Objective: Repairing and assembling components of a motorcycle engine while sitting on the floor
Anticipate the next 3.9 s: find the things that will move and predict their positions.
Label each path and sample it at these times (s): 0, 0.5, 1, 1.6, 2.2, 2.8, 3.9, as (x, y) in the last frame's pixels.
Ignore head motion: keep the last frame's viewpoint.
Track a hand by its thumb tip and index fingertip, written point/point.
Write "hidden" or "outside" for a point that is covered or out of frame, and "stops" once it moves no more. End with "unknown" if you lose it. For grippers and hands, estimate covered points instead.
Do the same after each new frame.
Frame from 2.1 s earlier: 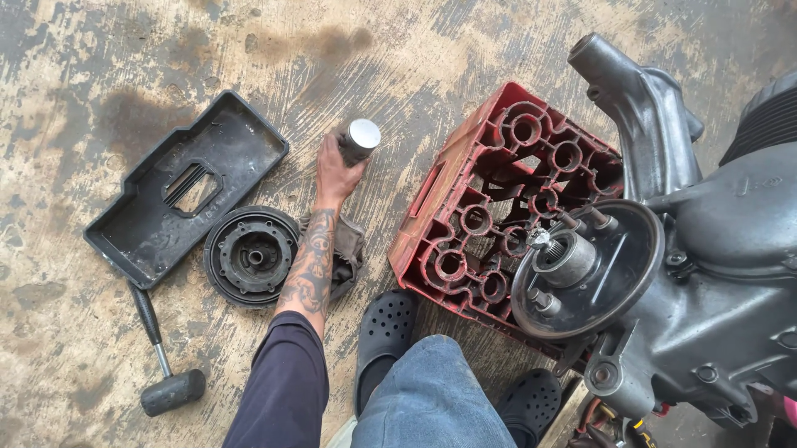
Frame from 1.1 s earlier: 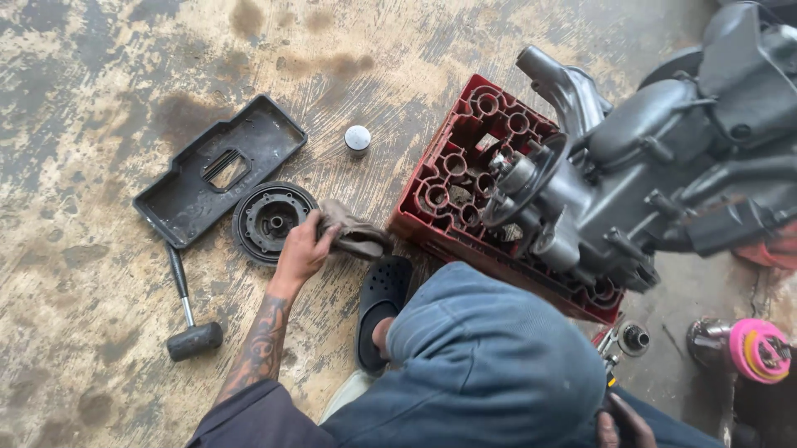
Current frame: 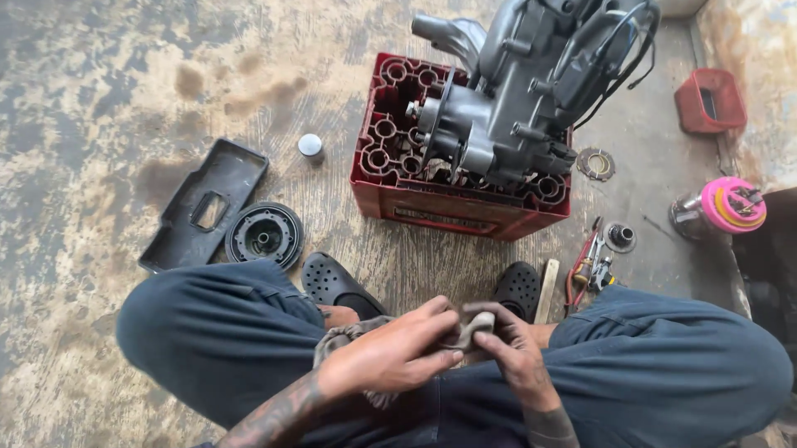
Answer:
gray-brown rag: (405, 342) (470, 310) (441, 299) (423, 298) stops
red plastic crate: (455, 162) (455, 162) (455, 162) (455, 162) (433, 155) (425, 131) (419, 129)
gray motorcycle engine: (529, 87) (529, 87) (529, 87) (529, 87) (494, 88) (485, 61) (480, 70)
left hand: (460, 354)/(445, 346) (405, 281)/(413, 266) (385, 285)/(395, 276) (379, 153)/(331, 149) (358, 149)/(335, 158) (345, 57)/(327, 64) (453, 169)/(402, 159)
right hand: (478, 337)/(471, 304) (484, 306)/(484, 293) (460, 278)/(457, 264) (666, 144)/(657, 154) (550, 174)/(561, 177) (504, 174)/(518, 173) (553, 101)/(538, 117)

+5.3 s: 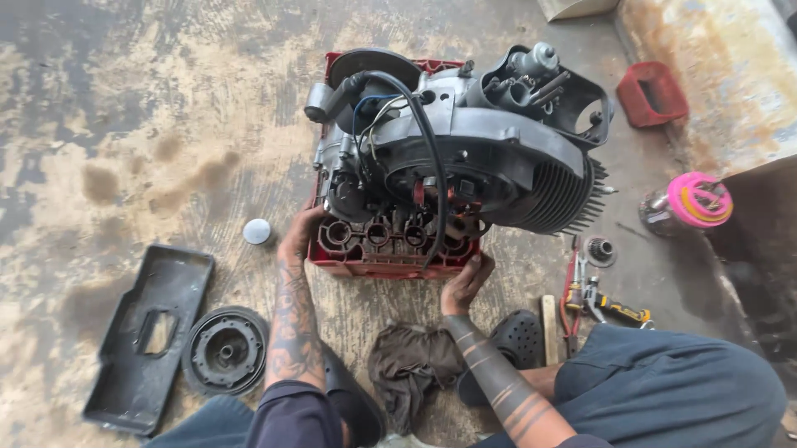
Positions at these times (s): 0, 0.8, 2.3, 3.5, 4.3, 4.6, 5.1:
red plastic crate: (394, 199) (379, 228) stops
gray motorcycle engine: (448, 149) (428, 143) stops
black finned flywheel: (227, 352) (227, 352) (227, 352) (218, 340) (235, 405) (189, 421) outside
left hand: (342, 204)/(335, 178) (301, 253)/(274, 229) (123, 399)/(101, 403) (216, 352)/(182, 381) (221, 416)/(210, 391) (174, 444)/(139, 416) outside
right hand: (477, 259)/(472, 258) (401, 278)/(421, 252) (596, 258)/(602, 246) (575, 289)/(597, 265) (540, 302)/(546, 276) (520, 336)/(517, 311) (509, 363)/(410, 373)

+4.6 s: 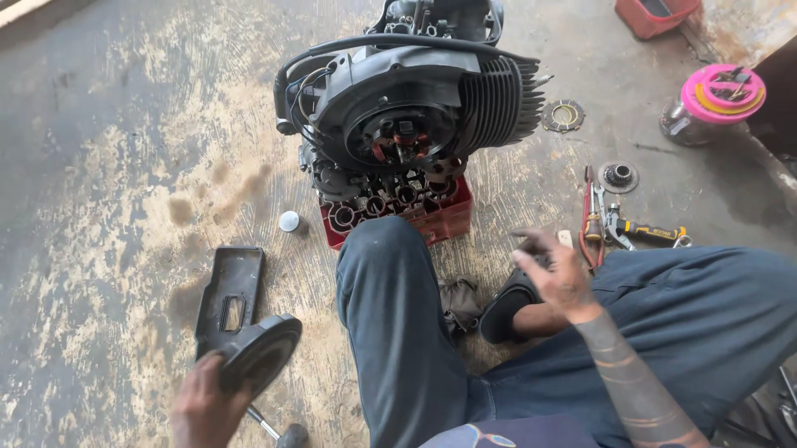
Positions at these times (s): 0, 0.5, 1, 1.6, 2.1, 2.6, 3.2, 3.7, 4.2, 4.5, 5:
black finned flywheel: (255, 357) (366, 337) (477, 319) (502, 278) (457, 209) (433, 184) (425, 170) (431, 165) (422, 148) (420, 139) (420, 140)
left hand: (251, 379)/(222, 357) (344, 411)/(332, 392) (526, 397)/(547, 396) (446, 287)/(447, 271) (425, 223)/(396, 188) (399, 185)/(372, 149) (391, 166)/(368, 130) (392, 164)/(374, 124) (393, 148)/(362, 111) (383, 169)/(344, 121) (391, 253)/(361, 192)
right hand: (515, 255)/(509, 234) (470, 258)/(395, 285) (520, 279)/(487, 293) (563, 262)/(567, 231) (501, 222)/(516, 203) (461, 193)/(479, 180) (456, 182)/(477, 172) (453, 181)/(473, 169) (439, 164)/(467, 157) (395, 171)/(453, 149) (372, 175)/(454, 144)

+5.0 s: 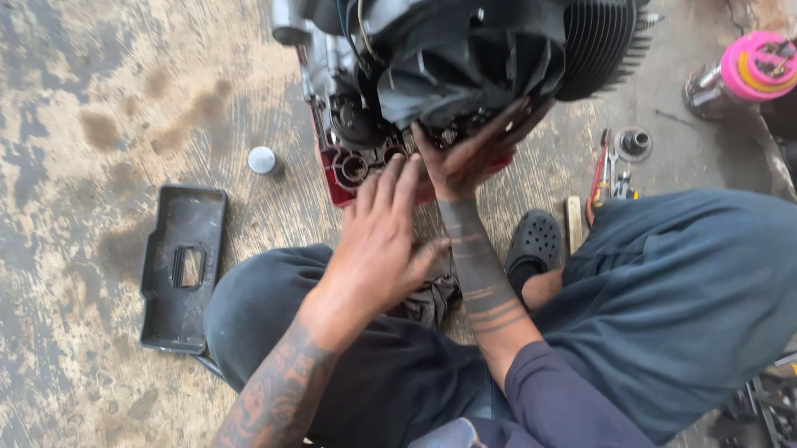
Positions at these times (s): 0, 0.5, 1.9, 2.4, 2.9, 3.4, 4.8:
black finned flywheel: (471, 85) (463, 91) (446, 105) (452, 101) (462, 75) stops
left hand: (450, 242)/(412, 155) (421, 272)/(392, 210) (367, 278)/(338, 227) (353, 292)/(331, 242) (372, 254)/(353, 201) (394, 210)/(373, 167) (390, 89)/(387, 105)
right hand: (407, 125)/(529, 99) (423, 125)/(497, 93) (395, 110)/(501, 108) (424, 126)/(478, 90) (681, 0)/outside outside (533, 68)/(542, 72)

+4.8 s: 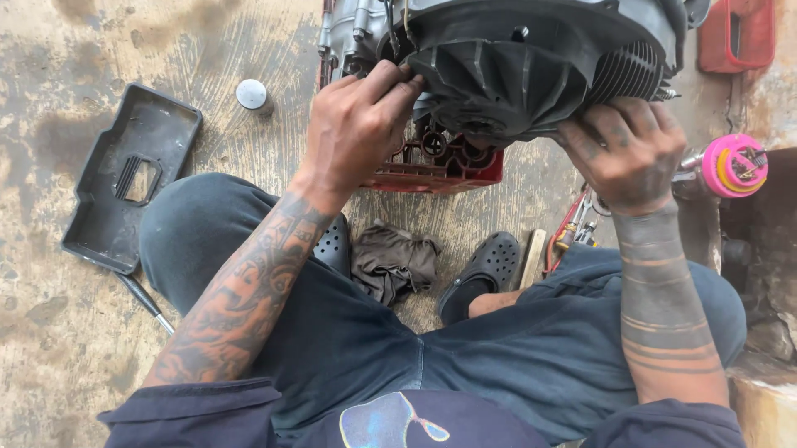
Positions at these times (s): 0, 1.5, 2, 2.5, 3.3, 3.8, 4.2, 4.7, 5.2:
black finned flywheel: (494, 90) (495, 109) (494, 120) (482, 110) (494, 111) (495, 114) (504, 105) (492, 112) (502, 108)
left hand: (418, 81)/(408, 95) (390, 170)/(385, 153) (447, 196)/(416, 124) (465, 174)/(422, 117) (450, 163)/(425, 99) (467, 151)/(437, 96) (468, 147)/(475, 90) (420, 171)/(395, 118) (419, 136)/(505, 92)
right hand: (558, 108)/(565, 116) (508, 184)/(528, 133) (544, 147)/(566, 108) (548, 135)/(575, 102) (531, 161)/(570, 129) (498, 182)/(547, 135) (451, 204)/(491, 143) (537, 164)/(578, 127) (472, 147)/(522, 115)

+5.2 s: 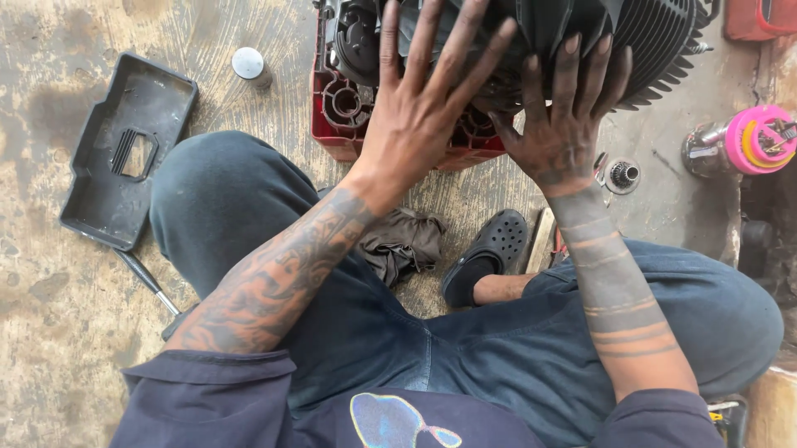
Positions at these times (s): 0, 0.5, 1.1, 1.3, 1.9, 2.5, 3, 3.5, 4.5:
black finned flywheel: (511, 56) (504, 38) (489, 42) (496, 38) (486, 40) stops
wooden-handled wire brush: (540, 240) (540, 240) (540, 240) (540, 240) (540, 240) (538, 248) (746, 275) (484, 124) (543, 85)
left hand: (419, 90)/(513, 36) (434, 56)/(513, 33) (457, 91)/(481, 32) (470, 117)/(479, 39) (371, 174)/(379, 94) (367, 137)/(377, 55) (361, 76)/outside (353, 98)/outside (355, 79)/outside
right hand: (477, 107)/(532, 64) (477, 110)/(527, 67) outside (773, 356)/(758, 353) (506, 286)/(526, 273) (527, 281)/(519, 275) (637, 276)/(645, 254) (481, 164)/(494, 170) (531, 134)/(532, 149)

